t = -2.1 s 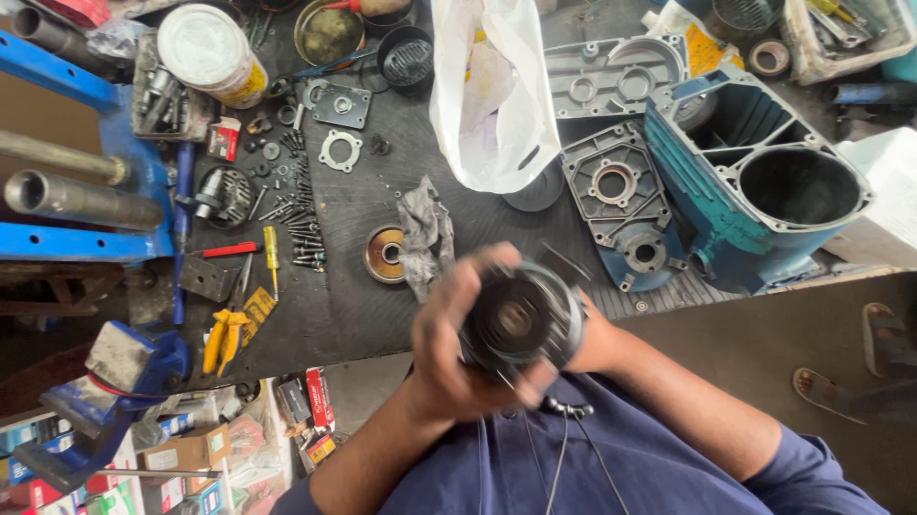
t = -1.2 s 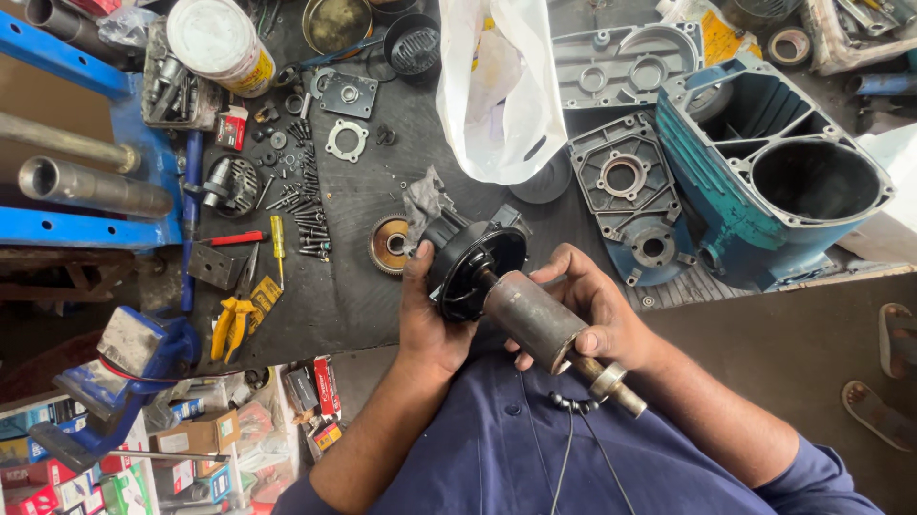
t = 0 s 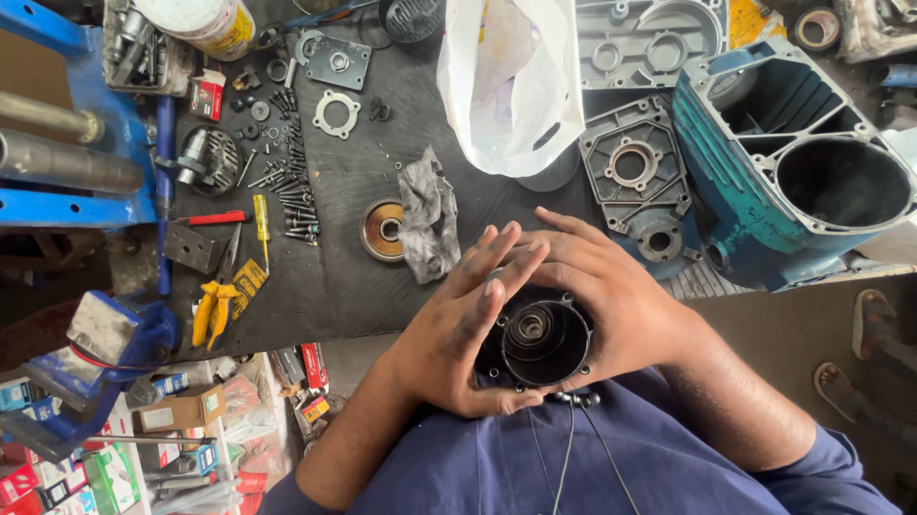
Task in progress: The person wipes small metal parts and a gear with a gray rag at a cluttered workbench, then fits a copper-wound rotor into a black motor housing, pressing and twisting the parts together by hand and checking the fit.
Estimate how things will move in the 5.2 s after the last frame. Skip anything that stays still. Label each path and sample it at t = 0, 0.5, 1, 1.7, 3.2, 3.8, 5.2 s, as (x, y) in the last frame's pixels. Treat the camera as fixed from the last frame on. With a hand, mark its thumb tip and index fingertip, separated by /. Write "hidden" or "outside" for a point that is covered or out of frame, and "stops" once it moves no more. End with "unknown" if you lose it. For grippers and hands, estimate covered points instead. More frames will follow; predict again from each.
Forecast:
black motor housing with rotor shaft: (536, 340) (532, 342) (531, 339) (531, 319) (454, 323) (425, 277) (471, 356)
left hand: (542, 402)/(499, 281) (553, 409)/(527, 261) (554, 400)/(535, 269) (532, 379)/(514, 247) (411, 364)/(400, 305) (385, 304)/(394, 254) (446, 265)/(452, 205)
right hand: (539, 388)/(517, 269) (537, 390)/(521, 286) (532, 390)/(516, 278) (528, 369)/(522, 266) (445, 366)/(458, 262) (408, 313)/(446, 223) (446, 379)/(485, 320)

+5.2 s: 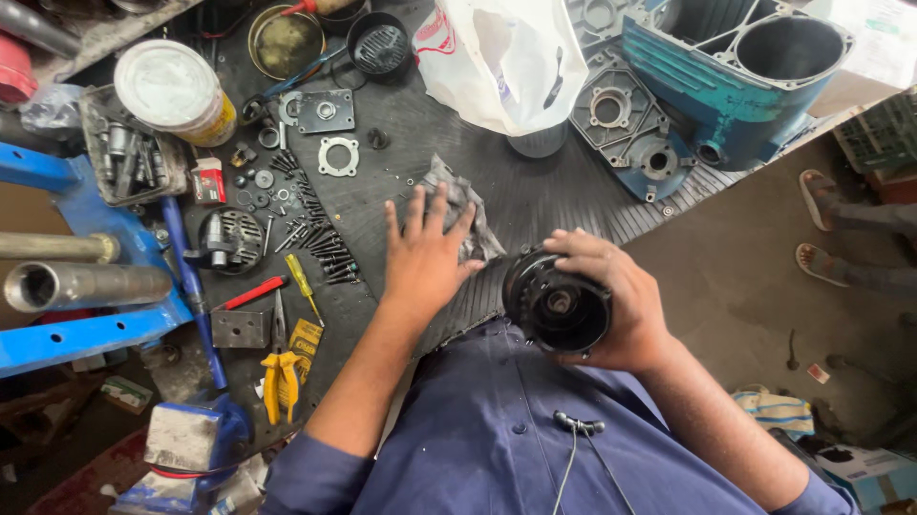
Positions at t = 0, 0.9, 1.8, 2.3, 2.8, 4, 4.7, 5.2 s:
black motor housing with rotor shaft: (559, 302) (610, 254) (522, 256) (509, 246) (576, 270) (560, 242) (530, 234) (543, 260)
gray rag: (466, 207) (444, 231) (552, 183) (582, 165) (653, 218) (623, 75) (586, 105) (599, 126)
left hand: (483, 253)/(469, 197) (422, 258)/(427, 240) (538, 282)/(503, 223) (514, 268)/(475, 231) (606, 280)/(549, 233) (609, 240)/(523, 195) (521, 260)/(438, 221) (564, 281)/(471, 221)
right hand: (541, 338)/(561, 261) (695, 228)/(605, 209) (592, 207)/(527, 220) (591, 278)/(529, 222) (649, 296)/(547, 298) (603, 297)/(516, 230) (614, 305)/(618, 190) (611, 295)/(523, 238)

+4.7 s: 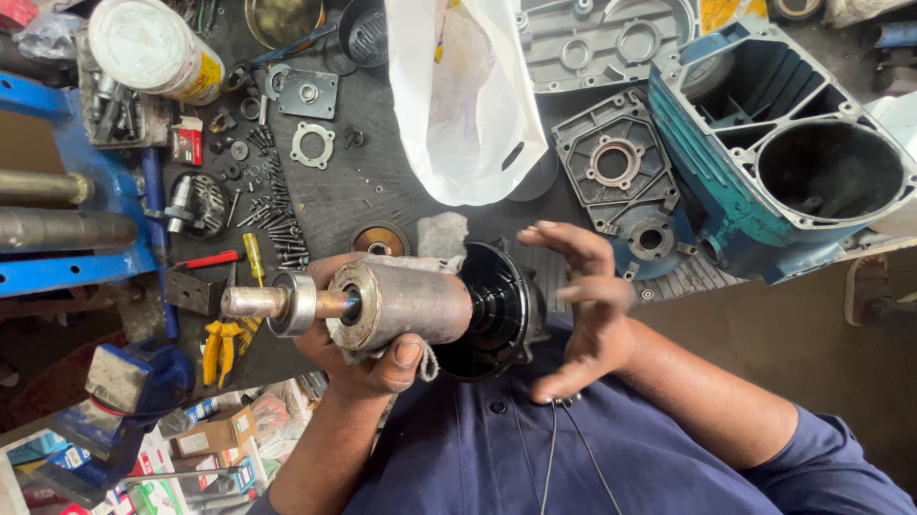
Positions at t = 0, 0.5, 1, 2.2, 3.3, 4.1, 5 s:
black motor housing with rotor shaft: (444, 308) (471, 326) (504, 330) (464, 274) (452, 308) (476, 273) (460, 281)
gray rag: (437, 246) (445, 277) (343, 285) (482, 239) (466, 253) (430, 267) (403, 312)
left hand: (411, 342)/(357, 263) (452, 376)/(383, 277) (308, 323)/(368, 250) (491, 291)/(392, 190) (422, 303)/(422, 254) (470, 281)/(347, 207) (436, 294)/(442, 237)
right hand: (529, 398)/(562, 285) (542, 378)/(486, 279) (583, 376)/(501, 288) (520, 345)/(507, 251) (529, 365)/(499, 266) (507, 337)/(513, 243) (531, 343)/(511, 259)

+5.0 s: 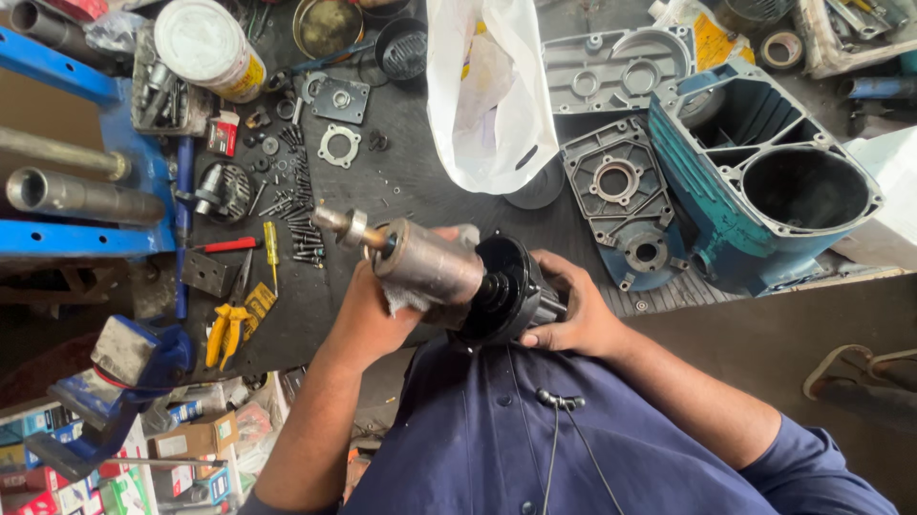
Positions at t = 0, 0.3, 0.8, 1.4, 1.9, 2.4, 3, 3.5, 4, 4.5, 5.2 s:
black motor housing with rotor shaft: (464, 279) (470, 282) (491, 259) (433, 328) (363, 383) (346, 394) (323, 383) (253, 381) (159, 410) (177, 406) (172, 408)
gray rag: (411, 298) (404, 296) (420, 257) stops
left hand: (442, 288)/(452, 233) (414, 283)/(417, 242) (428, 288)/(403, 229) (388, 353)/(367, 293) (303, 454)/(259, 382) (286, 458)/(235, 398) (265, 426)/(287, 388) (274, 406)/(301, 370) (203, 452)/(170, 435) (237, 419)/(136, 386) (183, 455)/(120, 433)
right hand: (527, 344)/(513, 265) (539, 344)/(513, 261) (544, 336)/(525, 265) (485, 387)/(471, 289) (448, 388)/(428, 330) (429, 391)/(406, 356) (358, 420)/(383, 320) (237, 440)/(191, 374) (201, 421)/(126, 387) (209, 425)/(122, 379) (185, 433)/(151, 373)

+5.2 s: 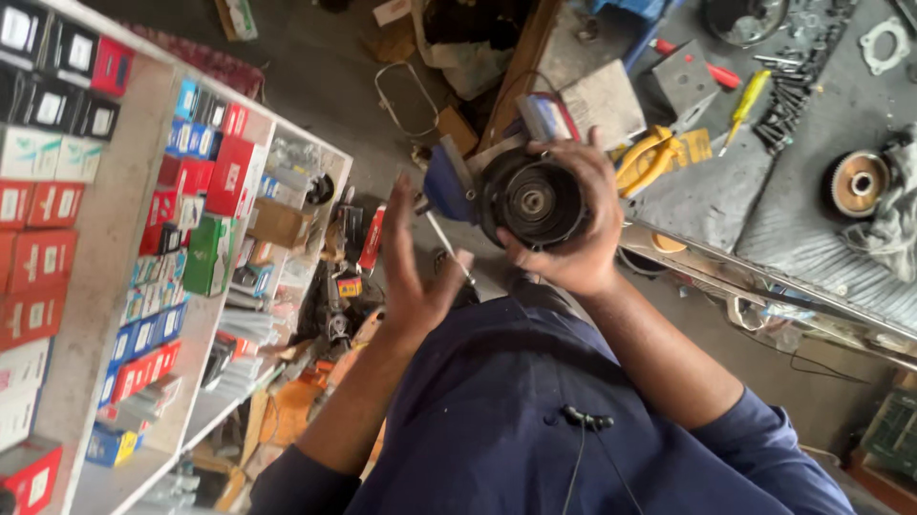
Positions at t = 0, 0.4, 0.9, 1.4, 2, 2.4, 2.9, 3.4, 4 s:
black motor housing with rotor shaft: (532, 200) (539, 207) (530, 209) (530, 209) (518, 215) (483, 218) (453, 166) (461, 207) (468, 227)
steel vise handle: (446, 246) (452, 241) (365, 107) (384, 171) (382, 209) hidden hidden hidden hidden
left hand: (466, 250)/(401, 184) (492, 251)/(497, 239) (357, 161)/(415, 123) (318, 203)/(434, 186) (382, 209)/(389, 192) (505, 253)/(453, 176) (520, 226)/(506, 152) (477, 252)/(458, 177) (492, 270)/(449, 182)
right hand: (504, 231)/(559, 150) (506, 235)/(569, 162) (497, 232)/(558, 164) (499, 233)/(560, 164) (491, 243)/(540, 172) (450, 265)/(495, 165) (411, 149)/(426, 65) (437, 266)/(478, 149) (450, 310)/(503, 164)

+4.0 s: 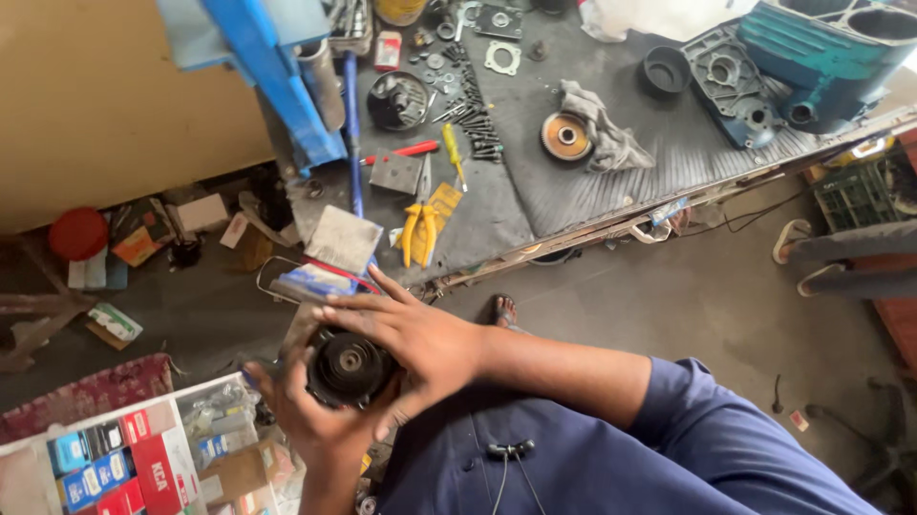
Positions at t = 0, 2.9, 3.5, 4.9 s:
black motor housing with rotor shaft: (348, 365) (688, 126) (687, 136) (698, 134)
left hand: (401, 375)/(307, 347) outside (661, 207)/(622, 120) (708, 182)/(678, 96)
right hand: (388, 436)/(329, 306) (658, 154)/(718, 79) (662, 183)/(707, 82) (688, 174)/(698, 86)

